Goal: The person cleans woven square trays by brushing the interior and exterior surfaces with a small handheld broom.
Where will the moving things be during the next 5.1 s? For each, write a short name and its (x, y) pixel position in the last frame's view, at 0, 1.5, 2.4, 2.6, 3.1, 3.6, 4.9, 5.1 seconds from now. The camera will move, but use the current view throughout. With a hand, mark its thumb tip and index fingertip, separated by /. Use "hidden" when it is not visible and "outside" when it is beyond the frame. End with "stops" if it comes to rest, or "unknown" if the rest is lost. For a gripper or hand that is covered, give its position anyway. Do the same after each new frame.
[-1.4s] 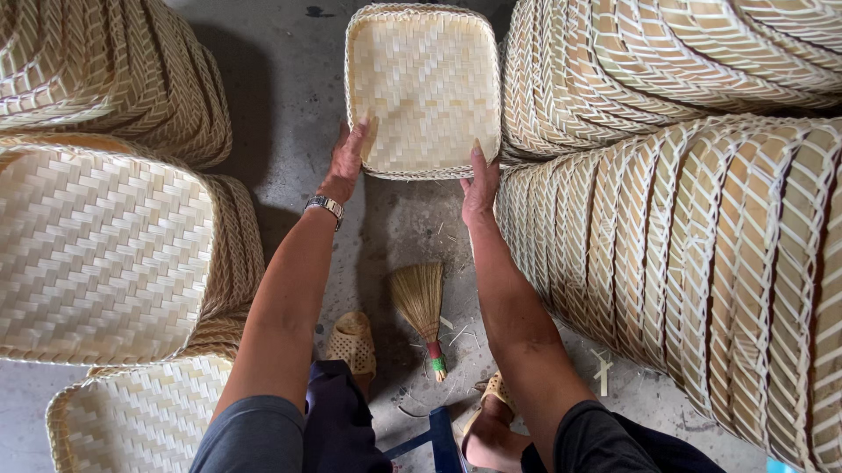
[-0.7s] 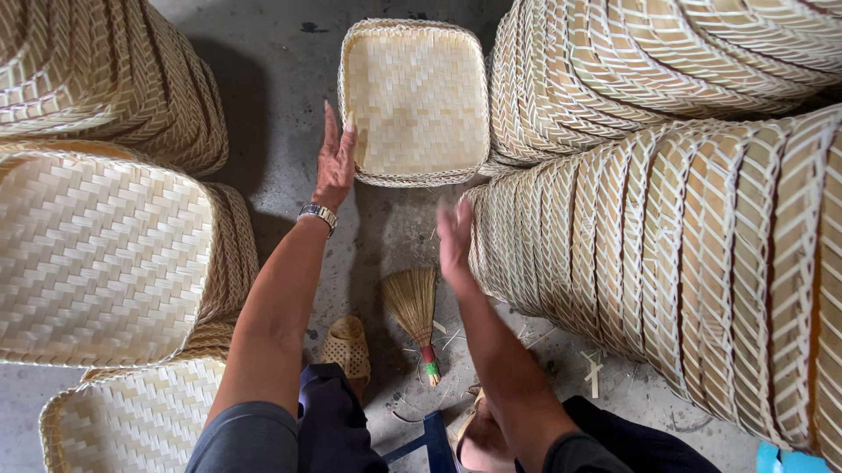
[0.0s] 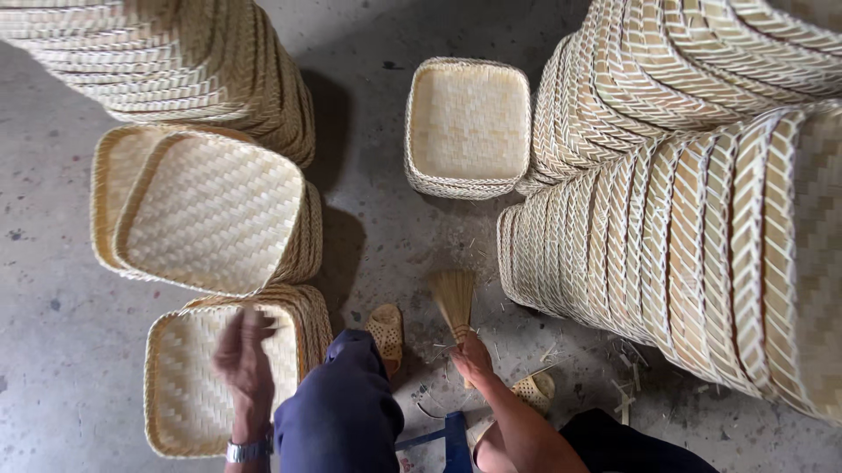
small straw hand broom: (457, 315) (505, 366) (590, 364) (684, 339) (543, 327) (503, 312) (491, 405) (490, 395)
square woven tray: (210, 213) (369, 255) (414, 262) (433, 287) (424, 319) (447, 345) (395, 202) (441, 135)
left hand: (255, 313)/(256, 301) (262, 367)/(269, 330) (306, 334)/(318, 308) (289, 322)/(307, 305) (475, 386)/(447, 319) (389, 410)/(408, 372) (389, 291)/(398, 287) (408, 226)/(419, 220)
right hand: (452, 346)/(463, 340) (541, 381)/(520, 355) (557, 407)/(568, 368) (587, 366)/(625, 363) (496, 381)/(522, 374) (525, 352)/(517, 324) (519, 423)/(518, 413) (510, 413)/(512, 402)

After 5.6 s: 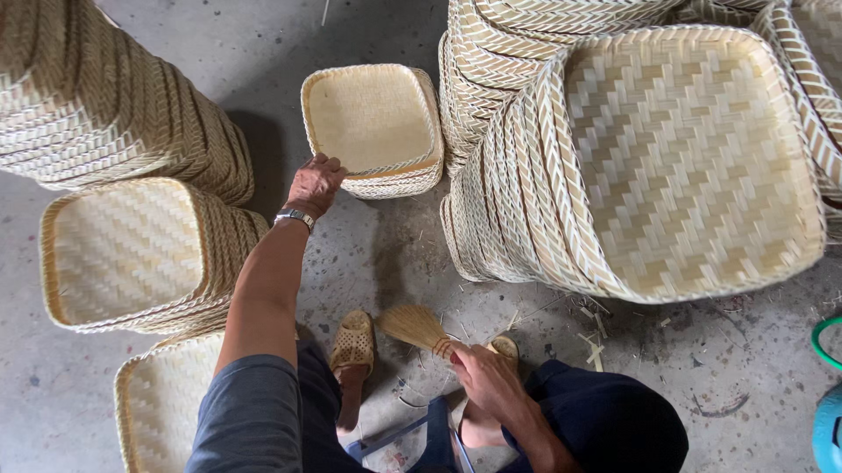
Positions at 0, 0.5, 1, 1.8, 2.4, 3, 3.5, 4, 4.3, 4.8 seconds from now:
small straw hand broom: (424, 332) (418, 331) (421, 344) (431, 363) (319, 327) (371, 288) (474, 279) (385, 328) (501, 179) (499, 177)
square woven tray: (368, 121) (374, 112) (392, 153) stops
square woven tray: (168, 407) (168, 407) (168, 407) (214, 393) (62, 334) (284, 221) (334, 213) (343, 183) (353, 230) (381, 279)
left hand: (335, 178)/(342, 174) (340, 177)/(349, 169) (294, 275)/(293, 252) (200, 466)/(201, 468) outside (177, 341)/(163, 309) (236, 315)/(226, 283) (228, 277)/(227, 248) (229, 304)/(236, 266) (284, 320)/(300, 280)
right hand: (451, 367)/(453, 349) (447, 364)/(450, 345) (453, 370)/(454, 357) (464, 378)/(464, 365) (393, 380)/(390, 335) (453, 338)/(444, 318) (510, 327)/(506, 313) (460, 348)/(447, 331) (505, 289)/(521, 278) (446, 288)/(478, 276)

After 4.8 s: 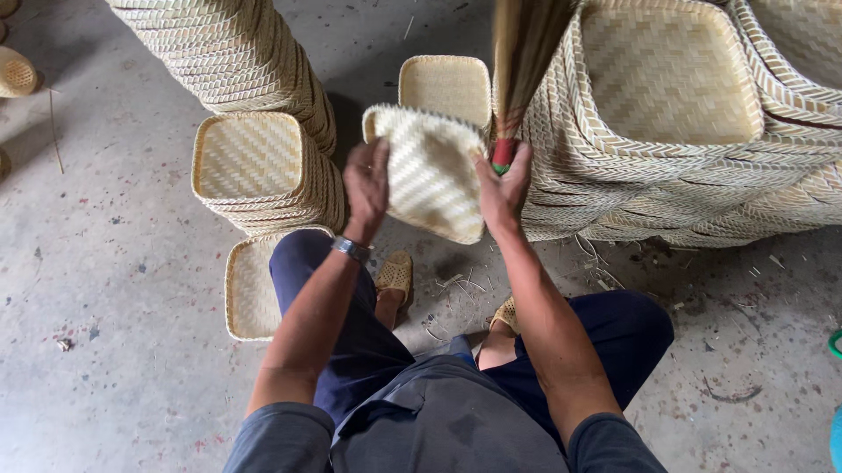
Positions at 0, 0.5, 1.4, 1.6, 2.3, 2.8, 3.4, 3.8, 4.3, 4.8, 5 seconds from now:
small straw hand broom: (522, 72) (439, 140) (458, 95) (402, 180) (447, 252) (442, 246) (442, 242) (441, 247) (436, 255) (439, 261) (437, 273)
square woven tray: (428, 172) (426, 173) (386, 134) (364, 128) (374, 105) (436, 52) (446, 68) (449, 66) (438, 77) stops
left hand: (373, 142)/(382, 134) (399, 170)/(401, 155) (348, 157)/(337, 131) (342, 157)/(328, 136) (367, 118)/(355, 94) (436, 103)/(442, 101) (429, 129)/(442, 125) (428, 129)/(441, 126) (392, 157)/(407, 139) (300, 210)/(291, 188) (287, 199)/(282, 181)
right hand: (477, 160)/(501, 152) (463, 188)/(482, 160) (494, 159)/(492, 147) (444, 220)/(439, 206) (475, 269)/(473, 268) (467, 264)/(465, 255) (461, 264)/(463, 254) (457, 269)/(461, 260) (463, 275)/(460, 266) (467, 274)/(461, 260) (468, 285)/(461, 272)

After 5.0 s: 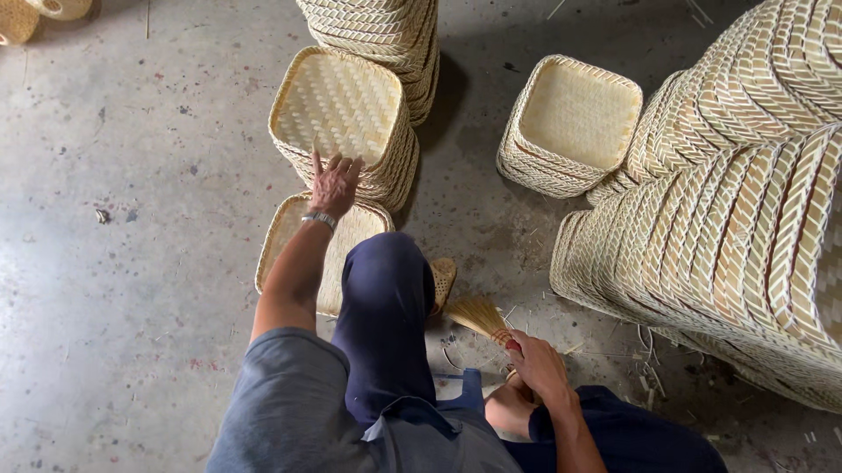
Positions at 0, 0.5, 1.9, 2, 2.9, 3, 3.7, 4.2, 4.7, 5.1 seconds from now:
small straw hand broom: (485, 322) (497, 303) (753, 203) (748, 204) (633, 203) (618, 197) (597, 225) (577, 194) (629, 240) (621, 248)
square woven tray: (335, 108) (329, 99) (534, 190) (547, 205) (522, 211) (524, 215) (543, 174) (536, 154) (504, 172) (509, 180)
left hand: (358, 176)/(360, 155) (343, 130)/(335, 127) (517, 260)/(532, 246) (530, 297)/(553, 284) (447, 158)/(464, 161) (456, 163)/(472, 166) (484, 168)/(486, 146) (491, 281)/(536, 271) (479, 176)/(480, 168) (433, 130)/(442, 130)
right hand: (514, 351)/(511, 332) (520, 338)/(528, 320) (643, 274)/(638, 268) (628, 260)/(638, 273) (609, 286)/(640, 263) (576, 275)/(588, 258) (602, 311)/(600, 280) (621, 271)/(625, 253) (582, 307)/(599, 304) (569, 299)/(588, 295)

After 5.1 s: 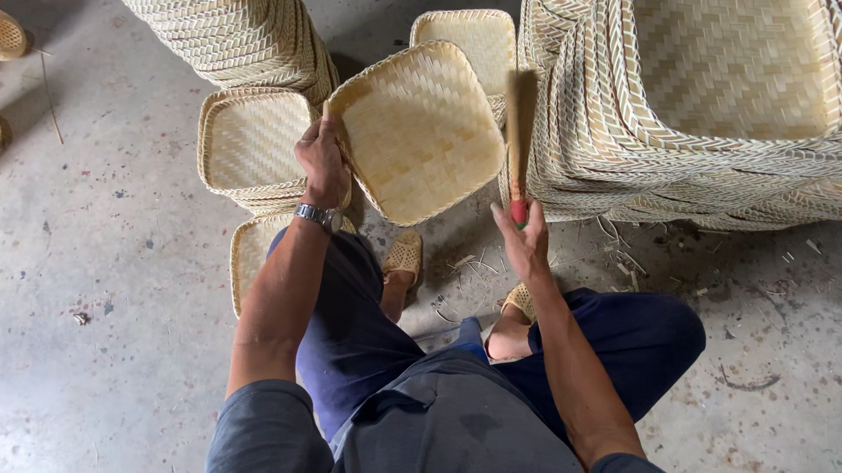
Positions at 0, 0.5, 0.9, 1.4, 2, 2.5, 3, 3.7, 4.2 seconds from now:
small straw hand broom: (520, 147) (540, 93) (523, 74) (484, 173) (446, 244) (444, 242) (449, 248) (432, 176) (516, 25)
square woven tray: (414, 133) (412, 125) (426, 116) (405, 66) (453, 29) (460, 32) (470, 47) stops
square woven tray: (255, 139) (255, 139) (255, 139) (255, 139) (255, 139) (255, 139) (255, 139) (246, 109) (396, 98)
left hand: (327, 113)/(337, 112) (321, 119)/(334, 116) (443, 213)/(438, 179) (381, 146)/(388, 141) (420, 91)/(423, 93) (429, 99)/(433, 97) (337, 163)/(330, 144) (297, 161)/(297, 160) (446, 209)/(452, 173)
right hand: (496, 208)/(514, 200) (491, 163)/(507, 161) (486, 148)/(500, 149) (494, 232)/(511, 234) (479, 276)/(489, 269) (476, 274)/(485, 268) (477, 276)/(488, 268) (447, 225)/(464, 228) (467, 123)/(479, 123)

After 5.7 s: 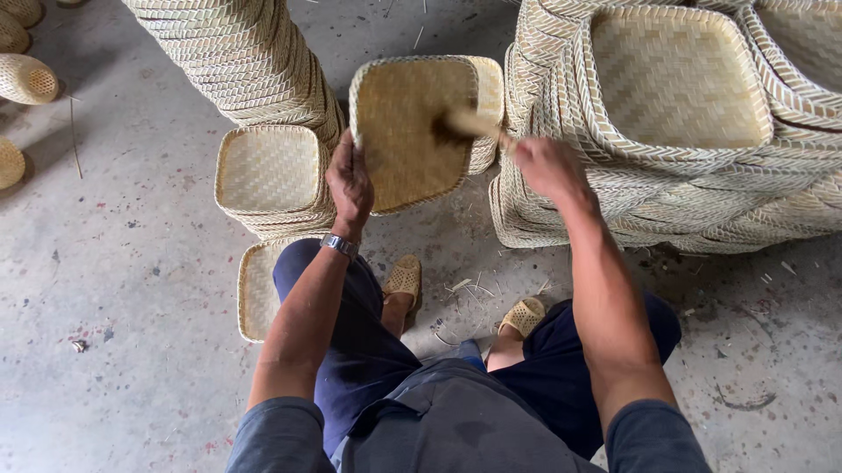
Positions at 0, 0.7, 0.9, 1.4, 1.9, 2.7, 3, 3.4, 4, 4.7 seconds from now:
small straw hand broom: (476, 127) (404, 176) (523, 75) (542, 98) (471, 111) (431, 189) (495, 132) (531, 82) (467, 252) (461, 250)
square woven tray: (413, 134) (441, 156) (433, 162) (446, 188) (436, 170) (414, 141) (407, 142) (389, 145) (377, 131) (437, 69)
left hand: (358, 145)/(355, 126) (383, 159)/(388, 149) (362, 148)/(374, 138) (419, 150)/(412, 145) (420, 176)/(424, 162) (376, 159)/(376, 143) (366, 154)/(361, 125) (356, 152)/(348, 134) (368, 128)/(368, 111) (427, 113)/(437, 114)
right hand: (508, 144)/(518, 165) (458, 194)/(459, 198) (519, 153)/(545, 156) (502, 177)/(516, 176) (502, 190)/(510, 159) (480, 208)/(470, 204) (507, 186)/(507, 174) (512, 176)/(510, 143) (491, 274)/(491, 271) (481, 273)/(480, 266)

